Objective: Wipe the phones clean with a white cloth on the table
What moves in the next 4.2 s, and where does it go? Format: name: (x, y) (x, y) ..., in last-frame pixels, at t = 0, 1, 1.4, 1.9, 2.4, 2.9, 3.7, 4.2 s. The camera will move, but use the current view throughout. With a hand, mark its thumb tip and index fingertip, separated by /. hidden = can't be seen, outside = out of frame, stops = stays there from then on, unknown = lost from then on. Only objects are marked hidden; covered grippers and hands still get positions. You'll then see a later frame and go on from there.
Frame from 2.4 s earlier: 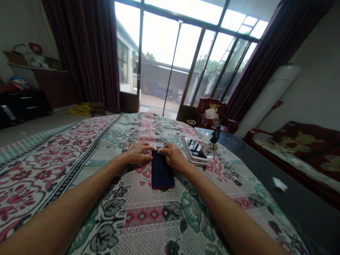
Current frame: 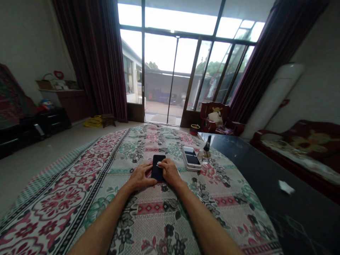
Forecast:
small white cloth: (159, 164) (158, 169) (159, 152) (156, 164) (157, 177) (156, 157) (155, 166) (154, 174)
right hand: (164, 167)/(156, 165) (163, 172)/(156, 172) (162, 155)/(157, 156) (161, 167)/(153, 166) (162, 183)/(154, 183) (160, 160)/(155, 162) (160, 169)/(154, 169) (157, 180)/(152, 181)

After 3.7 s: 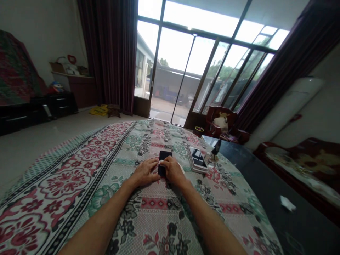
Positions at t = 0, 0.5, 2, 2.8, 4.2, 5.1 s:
small white cloth: (161, 162) (160, 170) (169, 165) (165, 150) (164, 153) (161, 169)
right hand: (165, 166)/(159, 165) (162, 176)/(157, 177) (172, 167)/(166, 166) (168, 154)/(163, 154) (167, 156)/(161, 155) (167, 173)/(159, 171)

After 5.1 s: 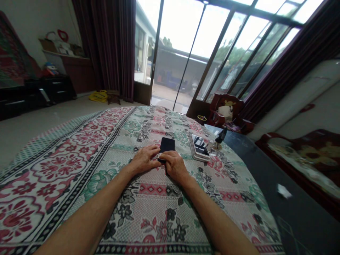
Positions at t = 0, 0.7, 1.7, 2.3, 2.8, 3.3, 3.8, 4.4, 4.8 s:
small white cloth: (160, 156) (160, 157) (162, 160) (162, 157) (164, 155) (165, 153) (170, 150) (164, 152) (164, 145)
right hand: (167, 160)/(158, 158) (165, 160)/(159, 158) (165, 161)/(163, 161) (164, 159)/(161, 161) (166, 156)/(163, 157) (166, 155)/(164, 155) (173, 152)/(169, 150) (166, 157)/(162, 156) (166, 150)/(163, 150)

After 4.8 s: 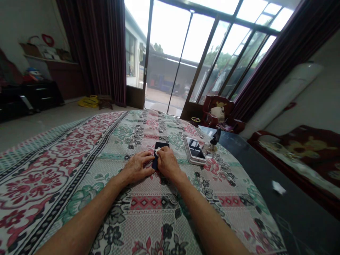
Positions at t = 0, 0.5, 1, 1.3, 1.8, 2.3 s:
small white cloth: (158, 151) (159, 145) (163, 143) (164, 143) (165, 143) (163, 155)
right hand: (160, 156)/(157, 156) (161, 151)/(158, 150) (164, 147)/(161, 146) (159, 147)/(156, 147) (169, 147)/(162, 146) (172, 162)/(161, 159)

